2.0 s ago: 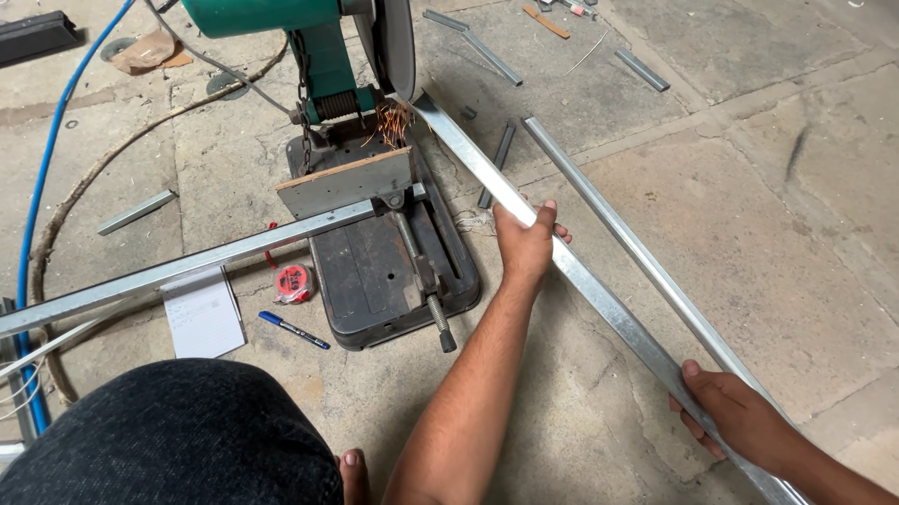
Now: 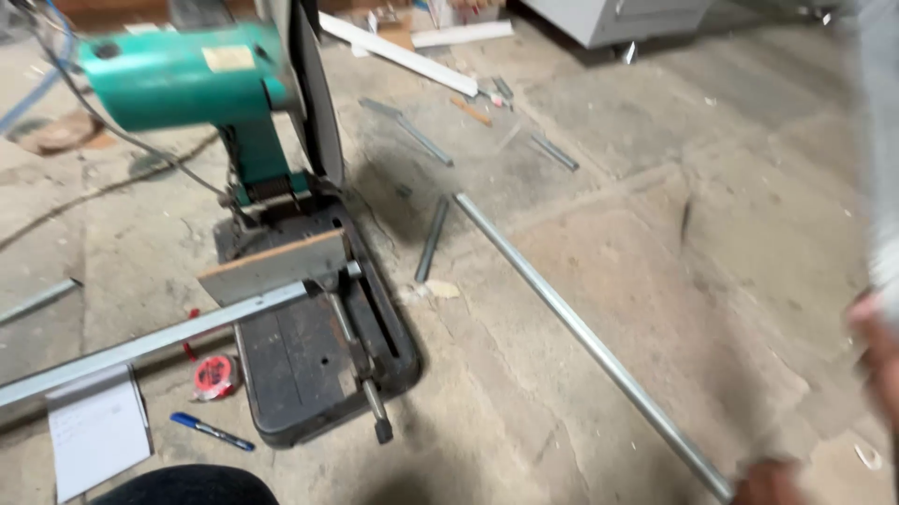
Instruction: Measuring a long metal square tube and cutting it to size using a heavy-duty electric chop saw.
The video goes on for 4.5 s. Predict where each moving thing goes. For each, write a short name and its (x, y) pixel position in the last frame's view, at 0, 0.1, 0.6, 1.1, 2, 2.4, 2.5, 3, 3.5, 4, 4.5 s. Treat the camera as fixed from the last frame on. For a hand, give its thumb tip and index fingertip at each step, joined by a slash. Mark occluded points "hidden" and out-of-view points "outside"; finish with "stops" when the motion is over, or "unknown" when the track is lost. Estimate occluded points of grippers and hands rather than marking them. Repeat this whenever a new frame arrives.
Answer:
galvanized square metal tube: (879, 154) (745, 251) (575, 307) (547, 323) (541, 329) (541, 330) (542, 331) (537, 331) (533, 332) (532, 334) (546, 352)
left hand: (848, 473)/(795, 436) (738, 392)/(690, 365) (559, 276)/(547, 270) (533, 270)/(502, 269) (508, 269)/(502, 268) (505, 273)/(506, 272) (505, 273)/(504, 272) (502, 267)/(497, 272) (498, 270)/(494, 272) (495, 271)/(492, 274) (518, 291)/(514, 297)
right hand: (831, 332)/(835, 342) (778, 362)/(788, 363) (652, 429)/(651, 425) (615, 399)/(627, 436) (606, 385)/(619, 424) (604, 389)/(612, 424) (603, 391)/(612, 421) (589, 408)/(597, 412) (582, 421)/(598, 405) (578, 426)/(593, 404) (609, 448)/(618, 436)

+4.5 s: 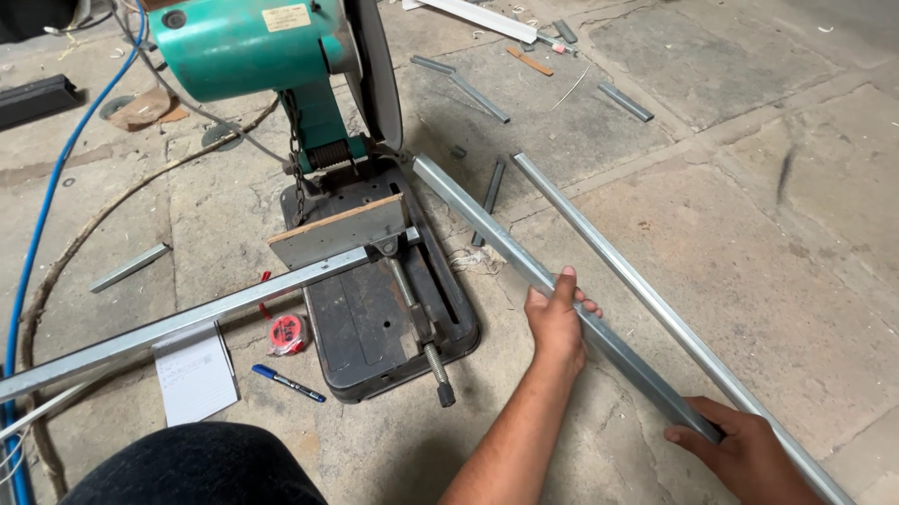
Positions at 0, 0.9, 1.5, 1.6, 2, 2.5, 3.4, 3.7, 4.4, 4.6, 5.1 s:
galvanized square metal tube: (597, 332) (584, 314) (580, 312) (579, 312) (574, 322) (570, 331) (575, 313) (587, 300) (576, 316) stops
left hand: (568, 269)/(563, 275) (550, 245)/(547, 255) (544, 243)/(541, 252) (544, 241)/(541, 250) (536, 247)/(533, 259) (513, 257)/(515, 259) (519, 238)/(512, 239) (546, 235)/(546, 237) (524, 245)/(520, 253) (525, 244)/(521, 254) (531, 242)/(527, 250)
right hand: (665, 434)/(675, 421) (642, 407)/(654, 397) (637, 407)/(653, 396) (636, 407)/(651, 395) (630, 415)/(648, 404) (638, 400)/(644, 425) (645, 383)/(660, 422) (662, 392)/(672, 406) (641, 389)/(651, 416) (643, 387)/(663, 417) (646, 386)/(665, 418)

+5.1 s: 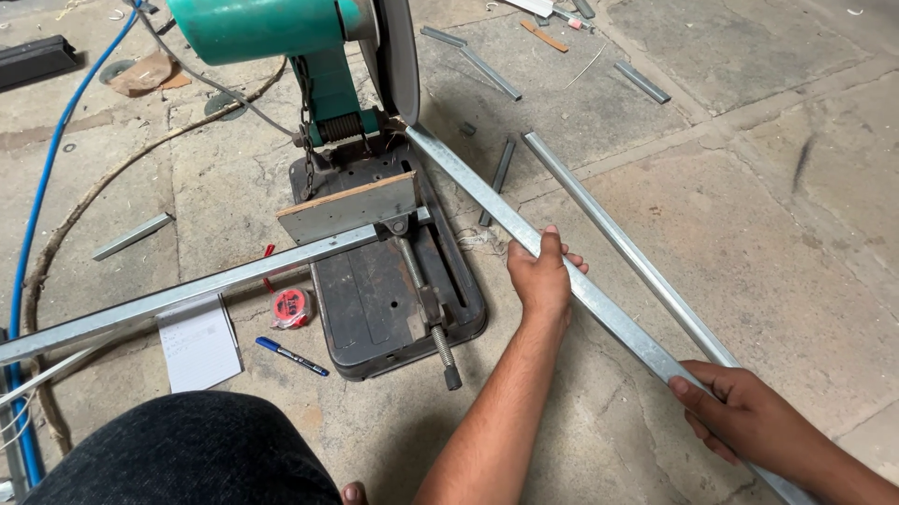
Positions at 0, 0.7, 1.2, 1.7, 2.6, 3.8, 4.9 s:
galvanized square metal tube: (601, 307) (604, 292) (598, 296) (599, 296) (581, 312) (583, 312) (592, 310)
left hand: (552, 228)/(546, 236) (558, 221)/(546, 221) (547, 232)/(546, 220) (542, 238)/(552, 220) (537, 258)/(540, 238) (535, 251)/(533, 233) (545, 245)/(548, 228)
right hand: (664, 380)/(681, 413) (669, 392)/(669, 351) (669, 413)/(664, 348) (661, 409)/(681, 370) (646, 425)/(658, 390) (648, 421)/(659, 381) (665, 422)/(682, 383)

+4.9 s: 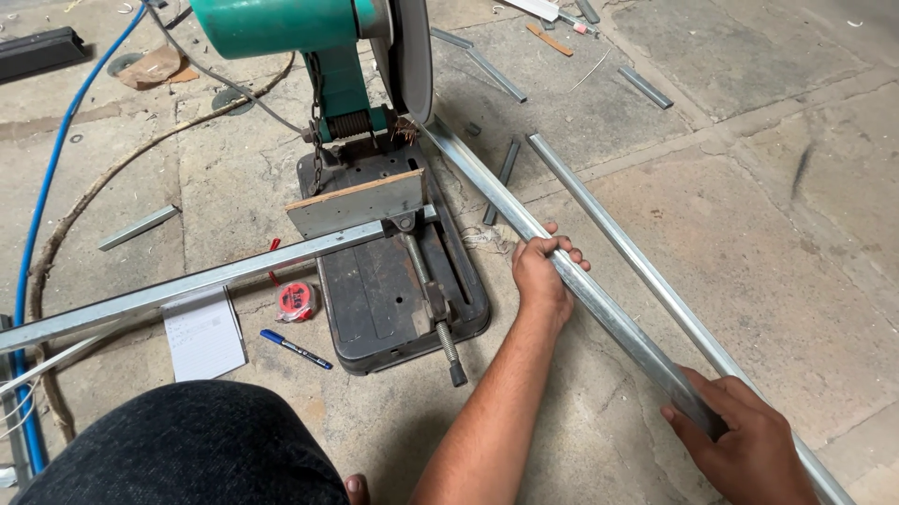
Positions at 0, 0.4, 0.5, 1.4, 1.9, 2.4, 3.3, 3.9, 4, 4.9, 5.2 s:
galvanized square metal tube: (597, 302) (602, 300) (605, 305) (643, 316) (810, 285) (838, 271) (804, 278) stops
galvanized square metal tube: (673, 299) (673, 299) (673, 299) (673, 299) (673, 299) (673, 299) (690, 283) (605, 317) (607, 315) (616, 309) (617, 307)
left hand: (549, 242)/(552, 225) (561, 232)/(568, 232) (570, 233)/(569, 241) (636, 256)/(625, 266) (716, 347)/(687, 324) (743, 401)/(710, 370) (644, 245)/(570, 258) (531, 211)/(544, 222) (535, 210)/(549, 221) (551, 213)/(554, 226) (548, 215)/(557, 225)
right hand: (664, 417)/(681, 378) (673, 420)/(678, 404) (681, 409)/(677, 413) (683, 461)/(686, 464) (814, 356)/(845, 334) (788, 299)/(807, 290) (778, 435)/(780, 439) outside outside outside outside

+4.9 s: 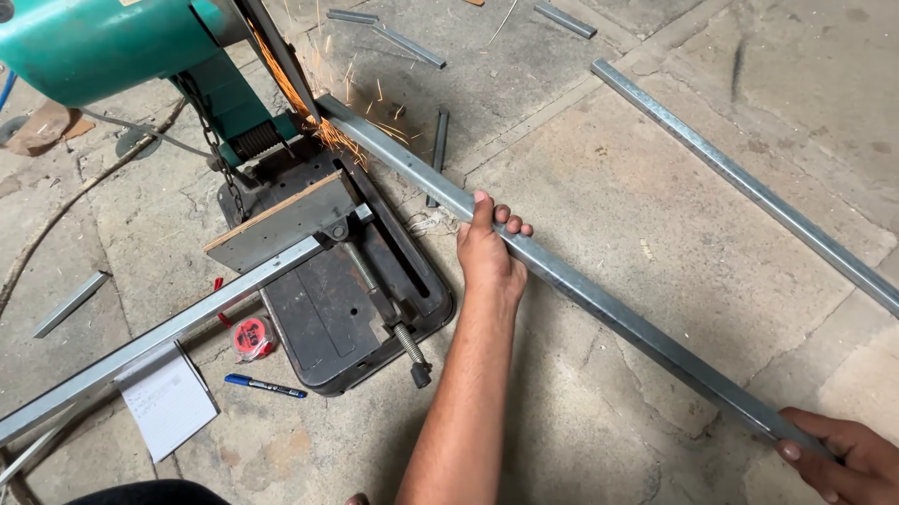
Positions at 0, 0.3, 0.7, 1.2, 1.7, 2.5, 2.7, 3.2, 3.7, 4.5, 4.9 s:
left hand: (479, 192)/(487, 203) (478, 193)/(491, 202) (474, 193)/(487, 198) (463, 186)/(476, 195) (439, 190)/(475, 195) (467, 182)/(478, 209) (468, 185)/(477, 212) (467, 188)/(474, 207) (479, 188)/(480, 199) (476, 204)/(491, 195) (470, 205)/(488, 196)
right hand: (772, 441)/(771, 442) (774, 445)/(768, 433) (770, 443)/(767, 427) (746, 438)/(745, 424) (710, 439)/(709, 419) (665, 409)/(696, 424) (665, 405)/(696, 422) (661, 404)/(693, 427) (667, 399)/(699, 413) (670, 402)/(707, 415) (667, 401)/(708, 408)

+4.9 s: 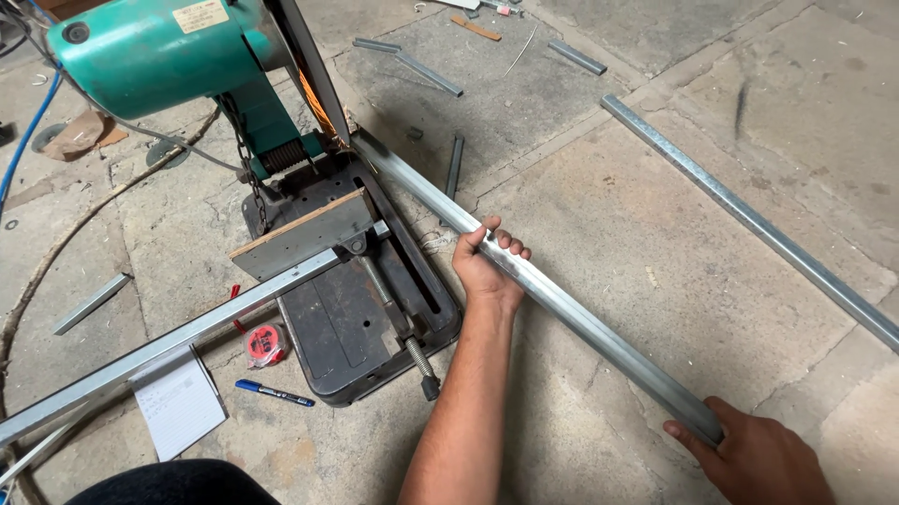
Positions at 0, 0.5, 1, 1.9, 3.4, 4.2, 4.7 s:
left hand: (479, 230)/(496, 221) (481, 228)/(497, 222) (480, 248)/(493, 241) stops
right hand: (667, 430)/(709, 439) (668, 428)/(709, 427) (675, 438)/(711, 445) stops

